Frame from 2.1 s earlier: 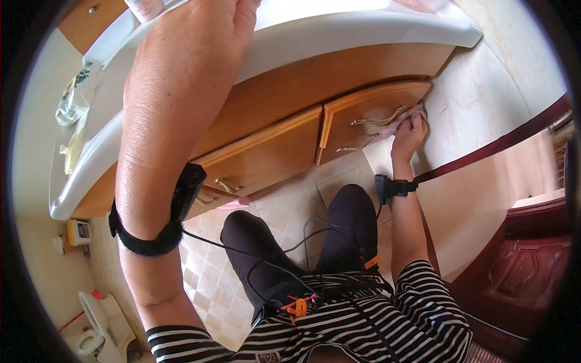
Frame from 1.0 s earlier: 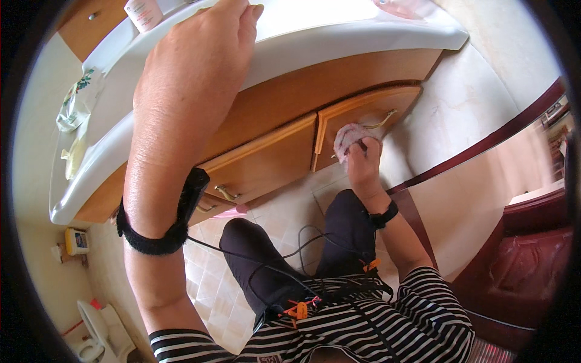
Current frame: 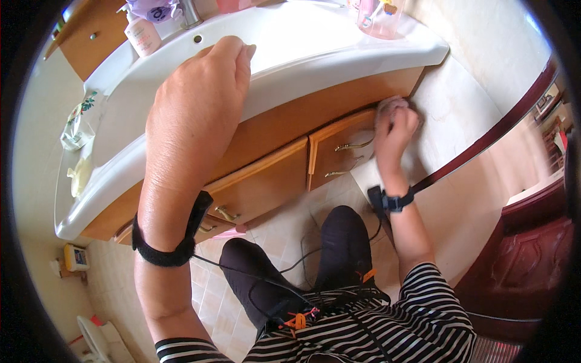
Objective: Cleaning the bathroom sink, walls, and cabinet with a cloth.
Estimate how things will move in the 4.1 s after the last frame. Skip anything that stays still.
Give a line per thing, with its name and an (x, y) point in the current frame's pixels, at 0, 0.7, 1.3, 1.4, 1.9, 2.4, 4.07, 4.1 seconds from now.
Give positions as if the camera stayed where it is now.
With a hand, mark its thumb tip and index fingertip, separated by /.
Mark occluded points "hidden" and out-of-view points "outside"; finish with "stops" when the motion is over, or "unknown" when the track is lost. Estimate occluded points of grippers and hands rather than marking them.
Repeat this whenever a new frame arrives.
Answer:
pink striped cleaning cloth: (390, 109) (405, 115) (388, 94) (414, 82) (409, 86) (362, 101) (163, 178) (156, 183)
left hand: (245, 49)/(229, 59) (247, 49)/(229, 63) (247, 50)/(229, 66) (244, 52)/(226, 68) (248, 52)/(232, 61) (245, 54)/(228, 67) (49, 216)/(48, 205) (49, 217)/(49, 206)
right hand: (388, 109)/(392, 105) (415, 109)/(414, 107) (366, 103)/(372, 88) (401, 82)/(408, 72) (418, 69)/(415, 69) (359, 106)/(358, 94) (164, 213)/(141, 195) (156, 221)/(133, 207)

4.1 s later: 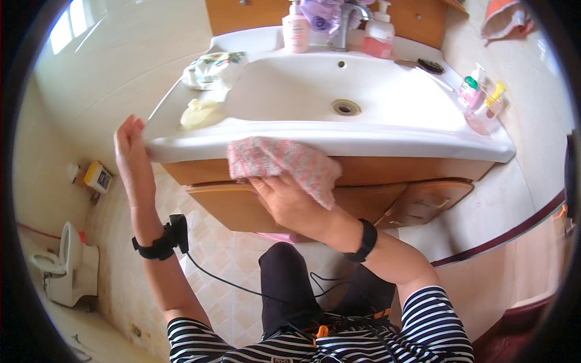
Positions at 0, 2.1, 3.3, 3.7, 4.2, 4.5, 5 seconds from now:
pink striped cleaning cloth: (285, 163) (190, 174) (436, 195) (327, 201) (360, 202) (418, 197) (299, 194)
left hand: (132, 122)/(135, 114) (144, 123)/(155, 109) (135, 123)/(146, 109) (138, 121)/(150, 107) (138, 121)/(152, 105) (137, 122)/(150, 106) (140, 122)/(155, 107)
right hand: (263, 193)/(251, 171) (184, 178)/(171, 160) (417, 190)/(419, 183) (312, 216)/(311, 215) (364, 209)/(360, 197) (409, 202)/(413, 200) (282, 213)/(277, 202)

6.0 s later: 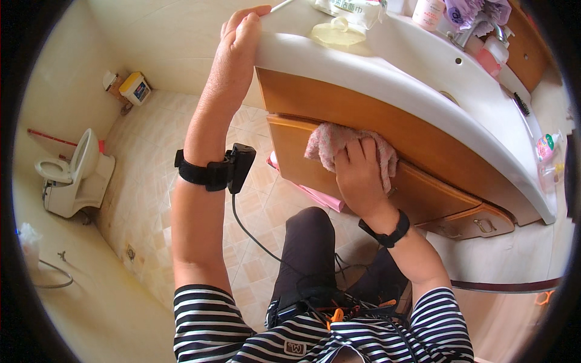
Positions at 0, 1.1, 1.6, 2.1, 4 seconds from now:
pink striped cleaning cloth: (350, 147) (385, 163) (465, 210) (497, 226) (471, 206)
left hand: (254, 15)/(273, 7) (252, 14)/(267, 12) (240, 16)/(253, 9) (231, 16)/(241, 9) (205, 24)/(209, 23)
right hand: (330, 161)/(332, 142) (415, 161)/(403, 145) (487, 214)/(487, 201) (511, 231)/(513, 220) (464, 202)/(465, 195)

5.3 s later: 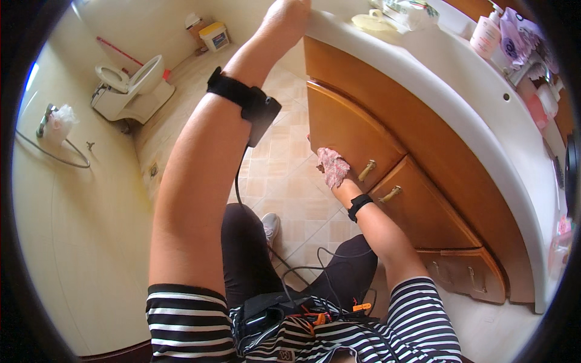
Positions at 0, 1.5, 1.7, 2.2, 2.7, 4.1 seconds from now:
pink striped cleaning cloth: (332, 167) (377, 170) (392, 179) (393, 179) (376, 201) (348, 188)
left hand: (291, 10)/(301, 3) (289, 2)/(297, 2) (293, 2)/(301, 2) outside (291, 4)/(301, 1) outside
right hand: (317, 154)/(316, 149) (355, 167)/(351, 157) (379, 177)/(379, 164) (379, 177)/(382, 161) (365, 191)/(367, 177) (345, 182)/(342, 168)

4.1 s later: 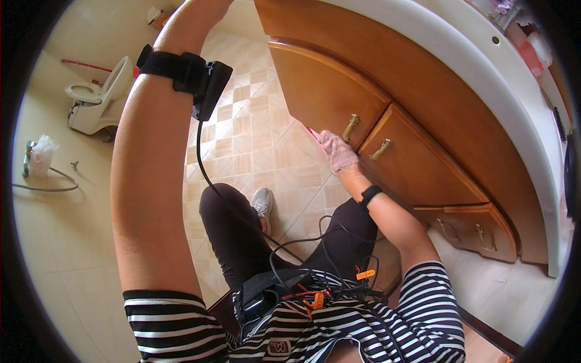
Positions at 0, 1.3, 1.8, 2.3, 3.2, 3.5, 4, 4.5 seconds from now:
pink striped cleaning cloth: (336, 151) (307, 137) (332, 133) (311, 127) (361, 153) (357, 161) (357, 216) (373, 224)
right hand: (333, 144)/(327, 130) (314, 126)/(310, 121) (330, 128)/(329, 128) (330, 130)/(327, 128) (355, 156)/(355, 136) (355, 157)/(354, 146) (355, 193)/(350, 199) (375, 200)/(384, 194)

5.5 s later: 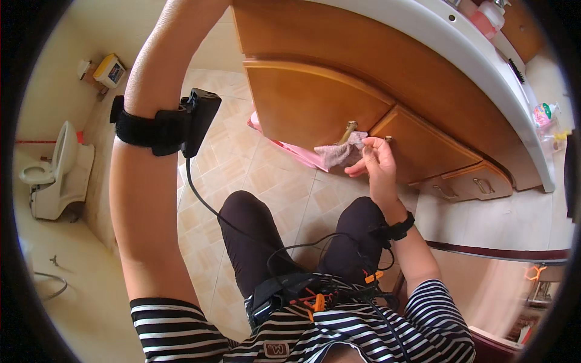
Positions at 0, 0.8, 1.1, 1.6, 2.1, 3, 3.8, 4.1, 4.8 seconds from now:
pink striped cleaning cloth: (341, 152) (336, 159) (336, 158) (354, 129) (344, 131) (316, 109) (278, 55) (351, 89) (358, 86)
right hand: (368, 143)/(362, 141) (356, 148)/(355, 139) (353, 147)/(356, 139) (351, 142)/(347, 123) (339, 154)/(331, 135) (313, 131)/(298, 113) (252, 86)/(249, 71) (355, 100)/(343, 72) (335, 88)/(326, 66)

